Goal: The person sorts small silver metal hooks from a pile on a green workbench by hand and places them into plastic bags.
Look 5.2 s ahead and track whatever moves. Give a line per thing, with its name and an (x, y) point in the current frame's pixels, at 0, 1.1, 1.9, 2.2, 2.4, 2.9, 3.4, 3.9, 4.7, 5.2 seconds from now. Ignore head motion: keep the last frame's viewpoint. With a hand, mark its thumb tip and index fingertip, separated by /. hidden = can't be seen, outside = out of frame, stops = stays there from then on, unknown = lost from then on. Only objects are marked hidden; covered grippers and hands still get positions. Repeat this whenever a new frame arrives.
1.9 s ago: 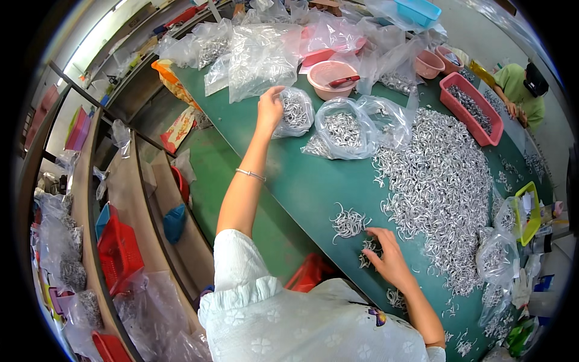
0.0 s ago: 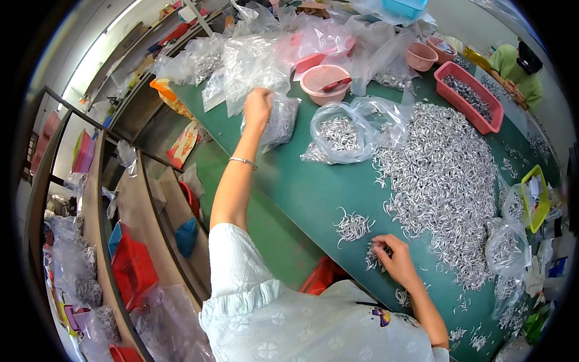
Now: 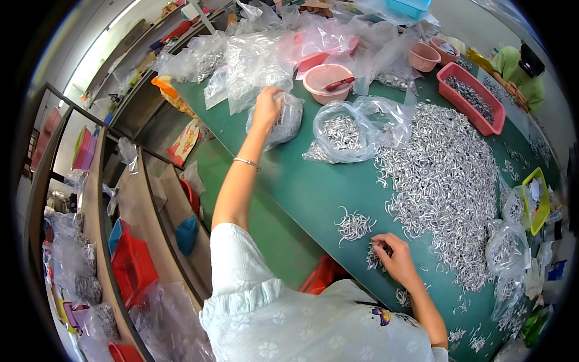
left hand: (278, 97)/(276, 88) (265, 111)/(263, 104) (288, 132)/(290, 123) (281, 123)/(277, 119) (287, 133)/(284, 137) (282, 130)/(283, 131) (287, 139)/(280, 136) (284, 140)/(286, 135) (289, 142)/(284, 140) (292, 141)/(288, 143)

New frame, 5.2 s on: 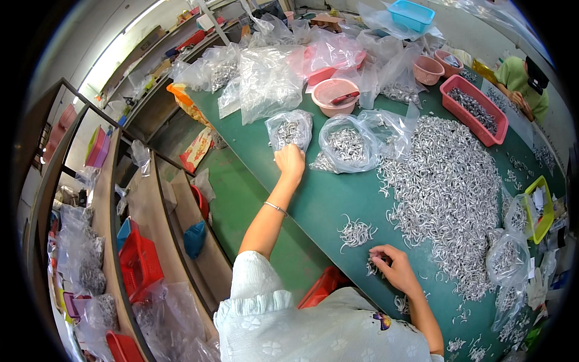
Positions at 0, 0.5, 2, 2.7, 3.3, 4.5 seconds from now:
bunch of long silver hooks: (356, 233) (356, 233) (338, 229) (310, 240) (306, 246) hidden
left hand: (300, 151)/(295, 153) (274, 129)/(272, 123) (321, 247)/(306, 235) (311, 242)/(308, 227) (299, 240)/(304, 226) (286, 122)/(283, 110)
right hand: (373, 259)/(371, 252) (374, 260)/(373, 251) (336, 236)/(347, 216) (317, 237)/(315, 229) (318, 230)/(305, 233) (397, 280)/(409, 259)

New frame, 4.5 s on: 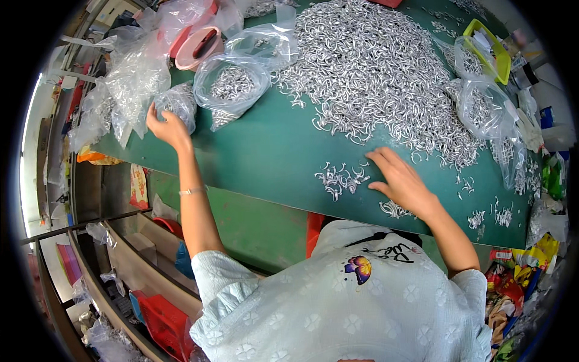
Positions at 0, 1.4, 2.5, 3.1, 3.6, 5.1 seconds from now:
bunch of short silver hooks: (341, 179) (311, 195) (314, 234) hidden hidden hidden
left hand: (165, 111)/(157, 103) (317, 191)/(349, 212) (318, 217)/(329, 218) (218, 64)/(221, 61) (354, 239)/(361, 243) (370, 202)/(400, 220)
right hand: (372, 186)/(370, 157) (318, 212)/(294, 191) (322, 210)/(317, 207) (398, 176)/(392, 172) (424, 209)/(426, 186) (405, 203)/(397, 182)

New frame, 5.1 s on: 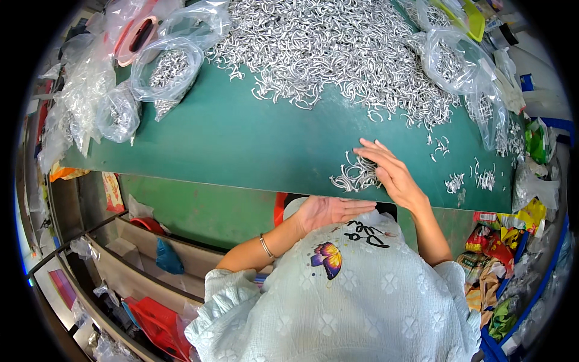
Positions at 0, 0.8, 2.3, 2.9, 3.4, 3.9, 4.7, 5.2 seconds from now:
bunch of curved silver hooks: (356, 173) (345, 182) hidden (330, 215) (268, 207) (191, 194) (160, 146) (154, 148)
left hand: (331, 171)/(368, 188) (335, 172)/(366, 183) (351, 170)/(360, 179) (341, 191)/(357, 195) (262, 173)/(276, 161) (187, 177)/(188, 161) (172, 135)/(175, 117) (171, 139)/(175, 120)
right hand: (370, 170)/(359, 147) (344, 197)/(345, 153) (347, 217)/(335, 207) (364, 193)/(354, 190) (351, 174)/(340, 170) (196, 141)/(173, 125) (140, 129)/(133, 114) (127, 103)/(126, 100)

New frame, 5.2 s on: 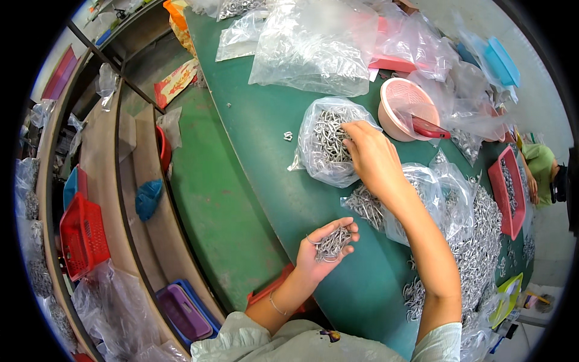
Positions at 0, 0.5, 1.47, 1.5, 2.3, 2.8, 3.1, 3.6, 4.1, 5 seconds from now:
small clear plastic bag of hooks: (333, 140) (331, 141) (334, 139) (335, 140) (340, 141) (348, 148) stops
bunch of curved silver hooks: (331, 243) (331, 244) hidden hidden (332, 239) (327, 155) hidden hidden hidden hidden
large pile of silver hooks: (473, 253) (473, 253) (473, 253) (473, 253) (473, 253) (473, 253) (473, 253) (473, 253) (473, 253) (459, 286)
right hand: (346, 140)/(347, 134) (344, 129)/(349, 131) (350, 172)/(332, 148) (351, 166)/(337, 142) (369, 192)/(357, 165) (395, 315)/(398, 300) (407, 339)/(413, 329) outside unknown

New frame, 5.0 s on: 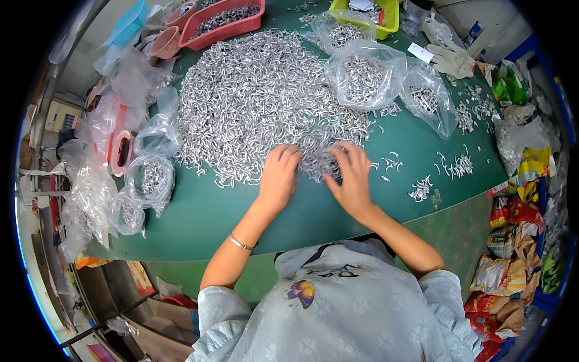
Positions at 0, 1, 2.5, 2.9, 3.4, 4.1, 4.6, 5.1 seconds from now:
large pile of silver hooks: (262, 104) (265, 115) (250, 131) (251, 127) (249, 124) (258, 120) stops
left hand: (293, 168)/(301, 153) (283, 178)/(285, 164) (283, 224)/(291, 209) (290, 215)/(285, 186) (291, 221)/(303, 202) (274, 176)/(270, 154) (255, 144)/(246, 123) (253, 149)/(244, 124)
right hand: (325, 176)/(329, 151) (356, 155)/(360, 144) (335, 170)/(329, 162) (320, 162)/(313, 140) (304, 154)/(296, 133) (311, 126)/(311, 120) (278, 123)/(273, 103) (275, 124)/(267, 100)

